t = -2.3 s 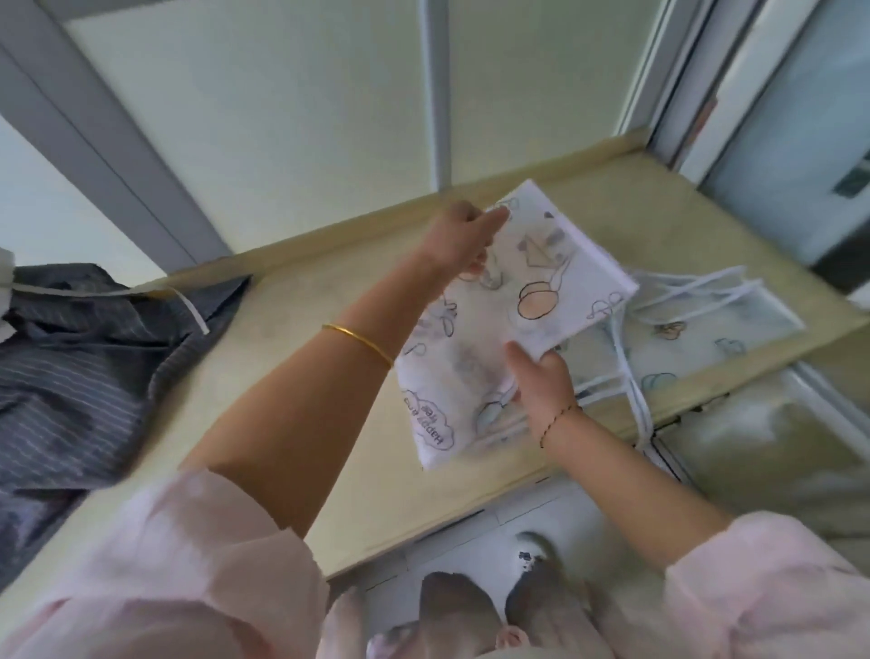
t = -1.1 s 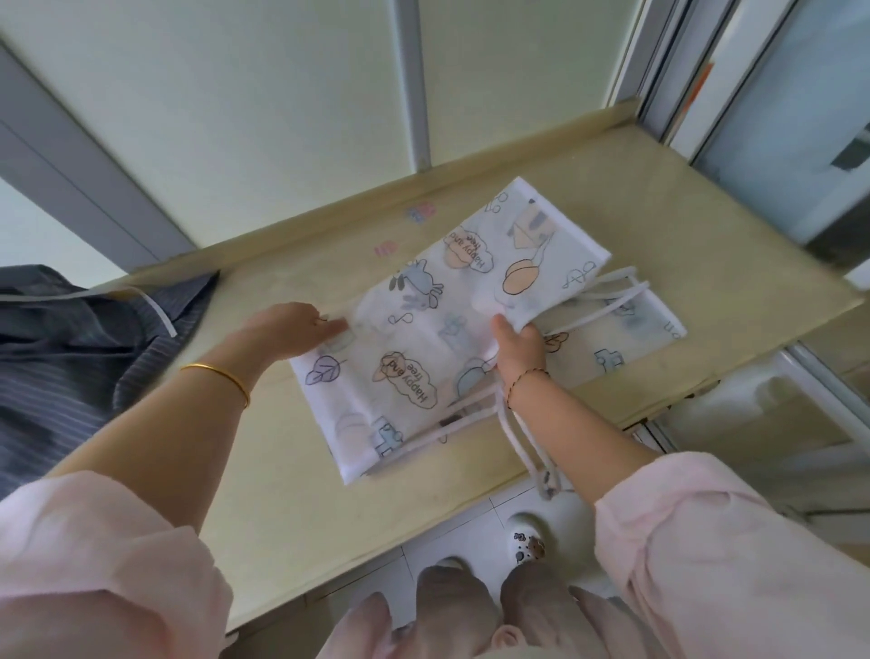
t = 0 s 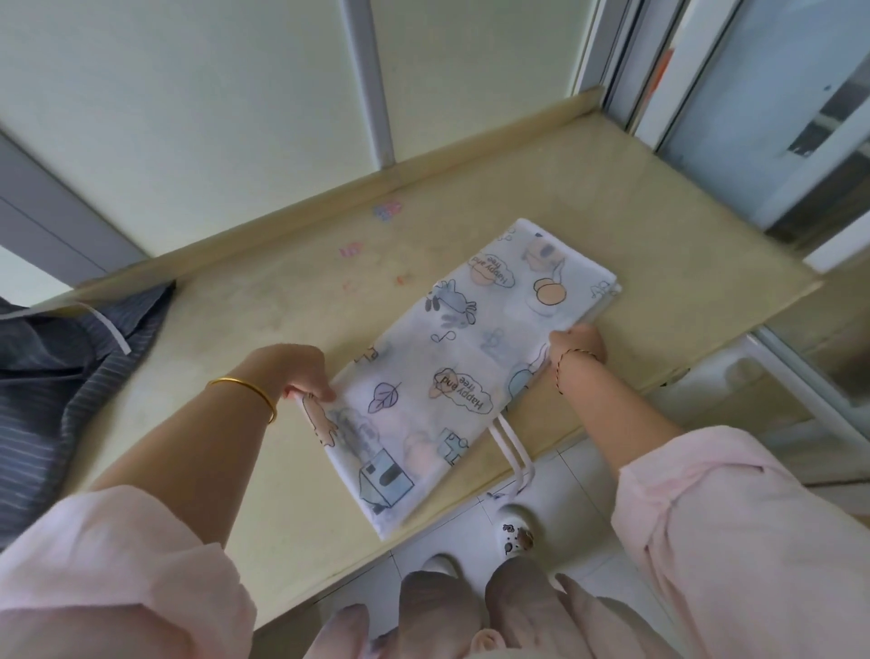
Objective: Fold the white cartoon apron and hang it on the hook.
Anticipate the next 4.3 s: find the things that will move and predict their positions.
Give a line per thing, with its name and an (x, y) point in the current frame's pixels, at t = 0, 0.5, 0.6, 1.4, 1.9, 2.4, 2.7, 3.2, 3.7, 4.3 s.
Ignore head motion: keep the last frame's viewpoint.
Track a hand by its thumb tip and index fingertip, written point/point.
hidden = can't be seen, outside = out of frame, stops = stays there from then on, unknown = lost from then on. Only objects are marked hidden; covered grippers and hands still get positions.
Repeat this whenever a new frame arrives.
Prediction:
white cartoon apron: (455, 360) (441, 341) (452, 331) (485, 321) (485, 322) (484, 318) (486, 320) (487, 316) (491, 314) (480, 269)
left hand: (326, 396)/(305, 396) (377, 346)/(350, 358) (389, 344)/(374, 364) (421, 310)/(408, 314) (472, 306)/(451, 274) (469, 307)/(436, 274) (463, 307)/(439, 270) (502, 486)/(493, 430) (487, 432)/(488, 431) (397, 205)/(451, 233)
right hand: (558, 337)/(555, 338) (523, 290)/(523, 294) (529, 269)/(526, 274) (528, 235)/(530, 236) (500, 296)/(497, 268) (502, 296)/(496, 265) (507, 296)/(500, 268) (562, 331)/(520, 322) (554, 323)/(523, 335) (537, 300)/(535, 292)

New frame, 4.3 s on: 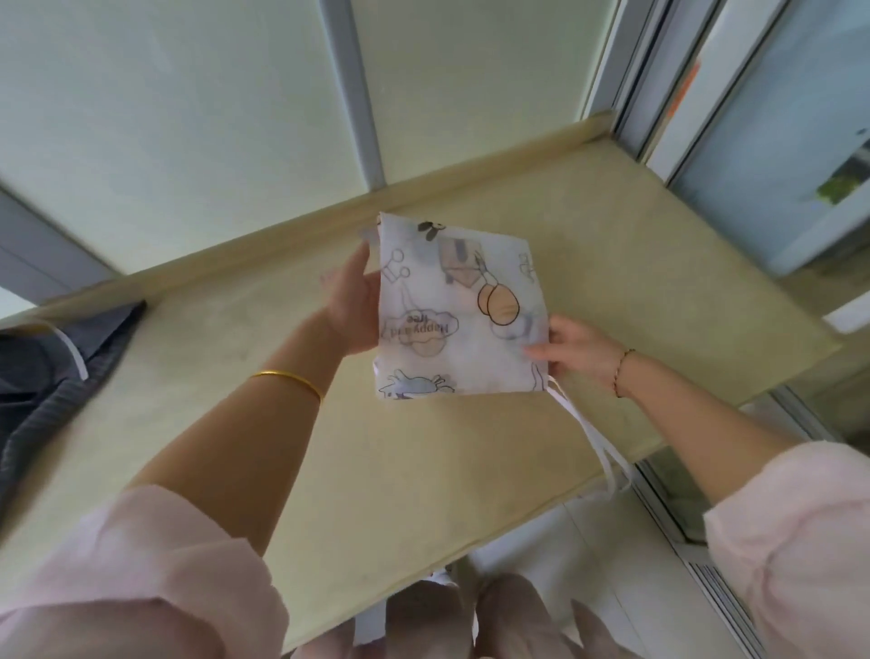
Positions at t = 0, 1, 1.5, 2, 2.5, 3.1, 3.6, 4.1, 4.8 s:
white cartoon apron: (459, 312) (451, 314) (451, 322) (451, 326) (454, 335) (452, 338) (453, 175) (463, 346) (450, 364)
left hand: (370, 241)/(431, 271) (421, 301)/(424, 254) (461, 297)/(454, 264) (463, 297)/(456, 266) (432, 262)/(434, 237) (432, 272)/(425, 246) (423, 142)/(411, 131) (454, 389)/(448, 377) (410, 364)/(412, 366)
right hand: (521, 350)/(520, 340) (500, 320)/(511, 305) (510, 348)/(527, 339) (609, 265)/(593, 270) (466, 264)/(468, 238) (470, 275)/(470, 262) (509, 153)/(497, 134) (515, 381)/(518, 359) (490, 316)/(501, 312)

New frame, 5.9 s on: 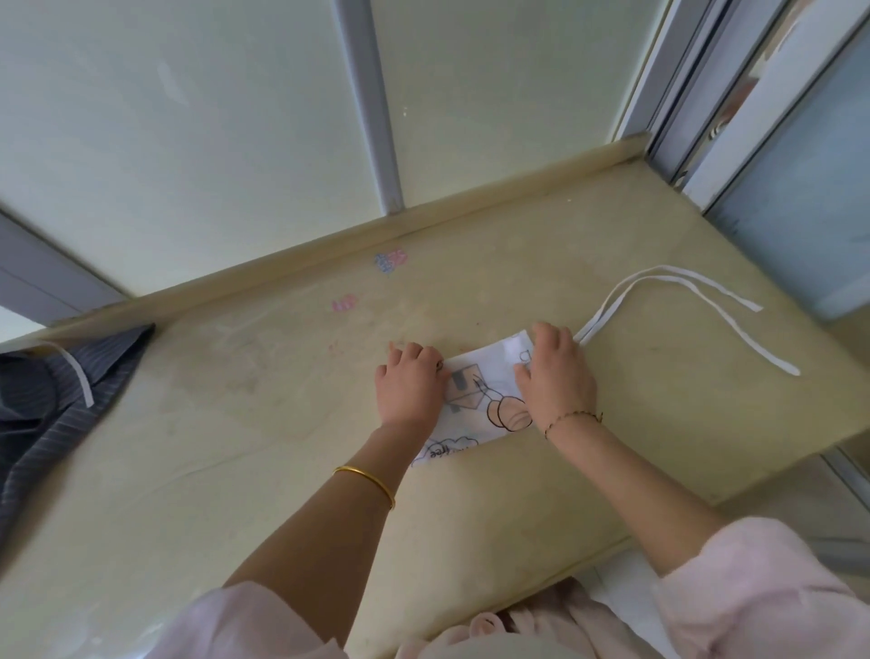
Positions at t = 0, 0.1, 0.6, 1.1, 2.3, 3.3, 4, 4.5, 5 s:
white cartoon apron: (476, 397) (476, 398) (468, 391) (476, 386) (467, 397) (448, 367) (415, 357) (423, 346) (435, 338)
left hand: (442, 360)/(435, 359) (441, 362)/(435, 360) (482, 441)/(457, 405) (443, 425)/(446, 412) (426, 390)/(407, 367) (430, 339)/(446, 341) (426, 338)/(458, 319) (431, 321)/(448, 323) (431, 315)/(448, 321)
right hand: (529, 367)/(536, 344) (530, 394)/(515, 362) (517, 387)/(500, 373) (522, 389)/(505, 378) (493, 378)/(518, 366) (541, 265)/(536, 278) (458, 253)/(459, 251) (456, 261)/(464, 262) (455, 259)/(461, 268)

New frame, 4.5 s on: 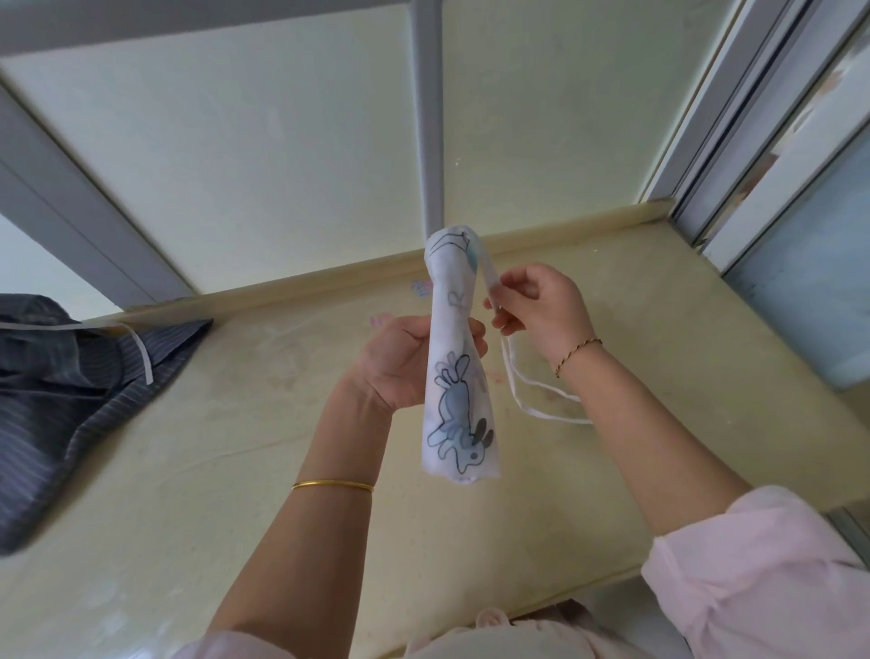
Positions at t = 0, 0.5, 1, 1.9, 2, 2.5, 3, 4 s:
white cartoon apron: (457, 356) (466, 352) (461, 287) (497, 348) (509, 357) (503, 437) (493, 446) (484, 453)
left hand: (468, 332)/(482, 337) (465, 331)/(480, 338) (429, 292)/(443, 295) (454, 350)/(464, 360) (447, 375)/(454, 388) (499, 360)/(495, 384) (491, 398)/(506, 389) (478, 389)/(474, 395)
right hand: (492, 288)/(498, 289) (491, 286)/(495, 293) (454, 344)/(453, 376) (499, 327)/(511, 313) (509, 332)/(522, 323) (485, 399)/(480, 393) (478, 412)/(495, 363) (493, 432)/(494, 457)

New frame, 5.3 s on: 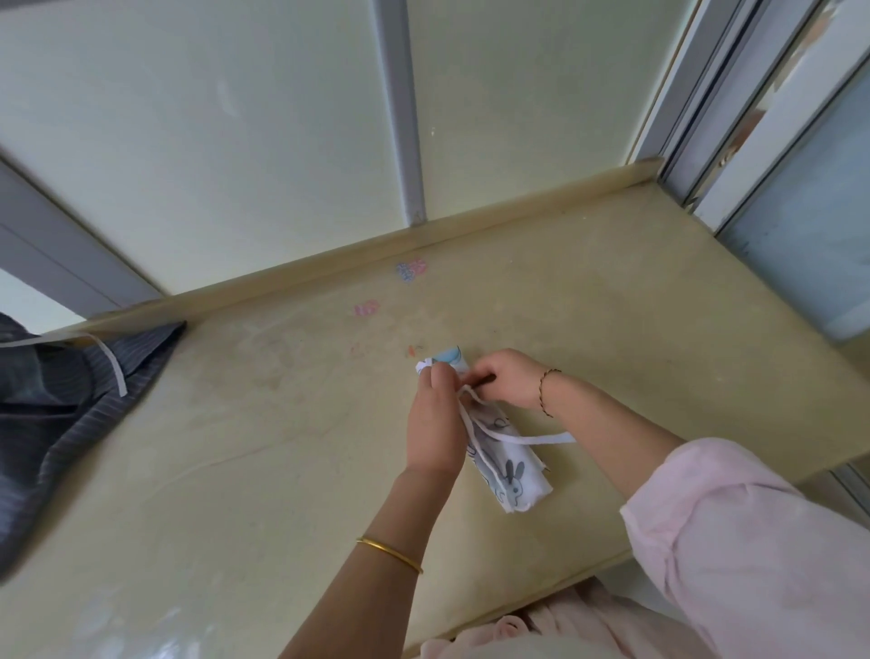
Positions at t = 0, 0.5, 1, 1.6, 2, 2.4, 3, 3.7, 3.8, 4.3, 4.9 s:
white cartoon apron: (484, 432) (480, 433) (482, 437) (497, 439) (497, 448) (495, 450) (501, 441) (481, 430) (481, 431) (473, 418) (468, 252)
left hand: (452, 393)/(456, 393) (446, 402)/(442, 403) (444, 407)/(436, 426) (493, 386)/(498, 394) (505, 406)/(496, 416) (481, 383)/(489, 400) (479, 384)/(476, 376) (486, 390)/(477, 395) (475, 392)/(464, 395) (431, 404)/(433, 402) (433, 215)/(422, 212)
right hand: (479, 393)/(456, 389) (493, 355)/(485, 360) (511, 359)/(520, 361) (514, 365)/(516, 373) (517, 353)/(514, 358) (500, 391)/(488, 380) (492, 388)/(498, 385) (493, 396)/(496, 386) (500, 399)/(501, 385) (521, 387)/(527, 402) (472, 239)/(468, 252)

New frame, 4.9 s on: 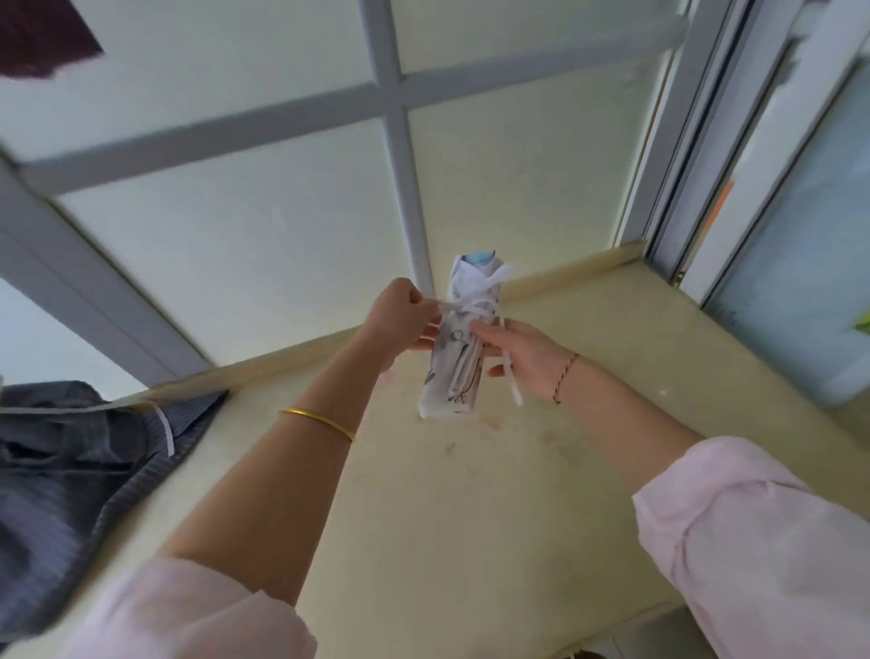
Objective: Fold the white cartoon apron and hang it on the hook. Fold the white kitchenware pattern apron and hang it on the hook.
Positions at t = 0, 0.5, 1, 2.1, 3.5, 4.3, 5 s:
white cartoon apron: (461, 333) (364, 50) outside outside hidden outside hidden
left hand: (432, 304)/(422, 303) (293, 33)/(303, 60) outside outside outside outside (337, 590)/(294, 588)
right hand: (464, 323)/(462, 332) (357, 43)/(335, 55) outside outside outside/(0, 525) (30, 476)/(102, 451) (408, 495)/(397, 479)

